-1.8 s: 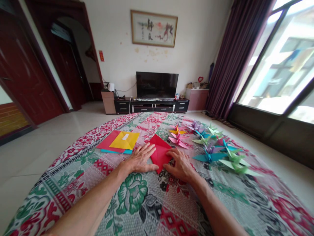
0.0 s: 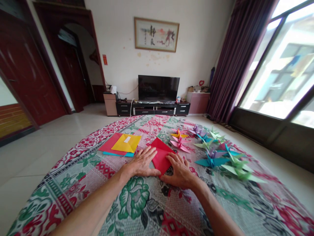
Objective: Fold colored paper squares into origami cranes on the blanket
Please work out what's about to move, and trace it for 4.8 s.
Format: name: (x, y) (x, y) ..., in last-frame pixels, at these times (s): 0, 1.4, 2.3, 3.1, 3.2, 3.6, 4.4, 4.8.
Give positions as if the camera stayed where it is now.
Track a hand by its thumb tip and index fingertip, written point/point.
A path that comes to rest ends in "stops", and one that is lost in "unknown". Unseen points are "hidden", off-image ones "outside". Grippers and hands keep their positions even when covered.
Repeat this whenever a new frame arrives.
right hand: (161, 178)/(165, 157) (162, 178)/(164, 158) (165, 174)/(153, 172) (165, 176)/(154, 177) (166, 176)/(155, 177) (166, 176)/(154, 176) (167, 176)/(154, 176) (166, 173)/(156, 172)

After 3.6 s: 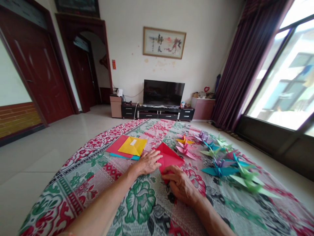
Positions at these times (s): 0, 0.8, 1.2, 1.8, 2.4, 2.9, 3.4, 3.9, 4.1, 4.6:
red folded origami paper: (167, 159) (167, 158) (169, 159) (169, 160) (168, 162) (162, 164) (164, 163) stops
left hand: (161, 164)/(163, 156) (153, 150)/(157, 144) (161, 155)/(163, 153) (162, 160)/(164, 157) (157, 156)/(164, 156) (160, 159)/(165, 159) (163, 159)/(161, 163) (162, 166)/(158, 167) stops
right hand: (172, 182)/(161, 182) (173, 183)/(161, 181) (172, 180)/(162, 177) (185, 166)/(180, 160) (182, 167)/(173, 162) (171, 174)/(166, 174) (170, 166)/(171, 155) (176, 164)/(173, 156) stops

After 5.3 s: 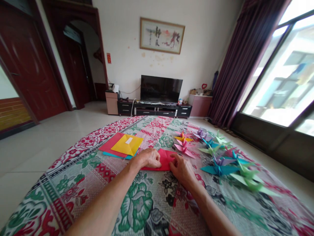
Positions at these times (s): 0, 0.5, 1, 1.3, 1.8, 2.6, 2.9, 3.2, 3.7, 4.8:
left hand: (157, 165)/(156, 166) (158, 165)/(156, 165) (158, 164)/(156, 165) (157, 164)/(156, 165) (157, 164)/(155, 166) (147, 171)/(142, 169) (145, 171)/(142, 170) (152, 154)/(154, 153) (154, 155)/(159, 147) (157, 164)/(161, 163)
right hand: (172, 162)/(170, 156) (172, 162)/(168, 159) (172, 162)/(168, 161) (171, 162)/(167, 163) (169, 163)/(165, 163) (167, 164)/(166, 165) (166, 163)/(166, 165) (166, 163)/(167, 165) (166, 164)/(166, 165) (170, 161)/(169, 159)

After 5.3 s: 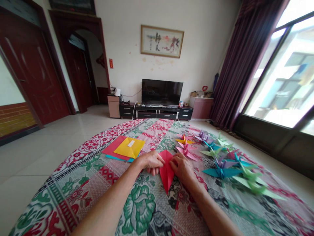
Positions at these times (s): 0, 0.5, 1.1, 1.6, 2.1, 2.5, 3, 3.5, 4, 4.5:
red folded origami paper: (166, 170) (167, 170) (166, 171) (166, 171) (165, 171) (165, 170) (165, 170) (166, 170) (165, 167) (166, 161)
left hand: (161, 167)/(166, 164) (162, 161)/(167, 161) (163, 162)/(169, 162) (168, 163)/(170, 162) (167, 163)/(170, 162) (167, 163)/(170, 163) (167, 163)/(170, 163) (167, 164)/(168, 162) (155, 157)/(152, 156) (157, 152)/(158, 155)
right hand: (172, 161)/(171, 163) (172, 161)/(170, 163) (172, 161)/(170, 163) (171, 162)/(168, 163) (172, 168)/(167, 162) (170, 170)/(167, 162) (170, 172)/(167, 163) (172, 176)/(166, 173) (170, 177)/(165, 172) (170, 171)/(165, 167)

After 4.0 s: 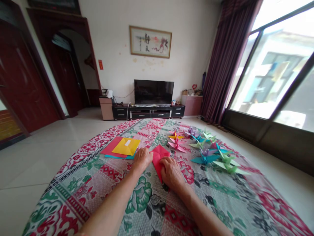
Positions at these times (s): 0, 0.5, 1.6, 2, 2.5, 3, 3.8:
red folded origami paper: (159, 160) (160, 155) (159, 154) stops
left hand: (150, 152)/(148, 153) (152, 149)/(153, 151) (158, 172)/(159, 175) (157, 174)/(157, 178) (154, 158)/(159, 154) (152, 158)/(159, 154) (155, 156)/(159, 151)
right hand: (164, 167)/(159, 164) (163, 162)/(159, 160) (163, 161)/(160, 158) (164, 160)/(160, 158) (161, 160)/(159, 157) (158, 164)/(159, 157) (154, 170)/(158, 157)

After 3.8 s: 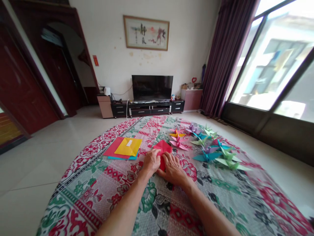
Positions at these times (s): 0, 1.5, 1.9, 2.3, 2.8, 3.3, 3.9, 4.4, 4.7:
red folded origami paper: (162, 152) (162, 153) (163, 153) (163, 153) (157, 153) (158, 153) (155, 153) stops
left hand: (157, 156)/(161, 150) (164, 167)/(163, 155) (165, 167)/(163, 155) (164, 166)/(161, 152) (147, 155)/(151, 146) (151, 158)/(153, 147) (158, 163)/(161, 162) (145, 156)/(150, 152) (141, 155)/(147, 148)
right hand: (157, 169)/(160, 156) (171, 151)/(172, 152) (173, 147)/(174, 149) (171, 153)/(172, 151) (162, 164)/(164, 153) (168, 156)/(165, 153) (164, 156)/(162, 158) (166, 163)/(162, 152) (166, 161)/(163, 150)

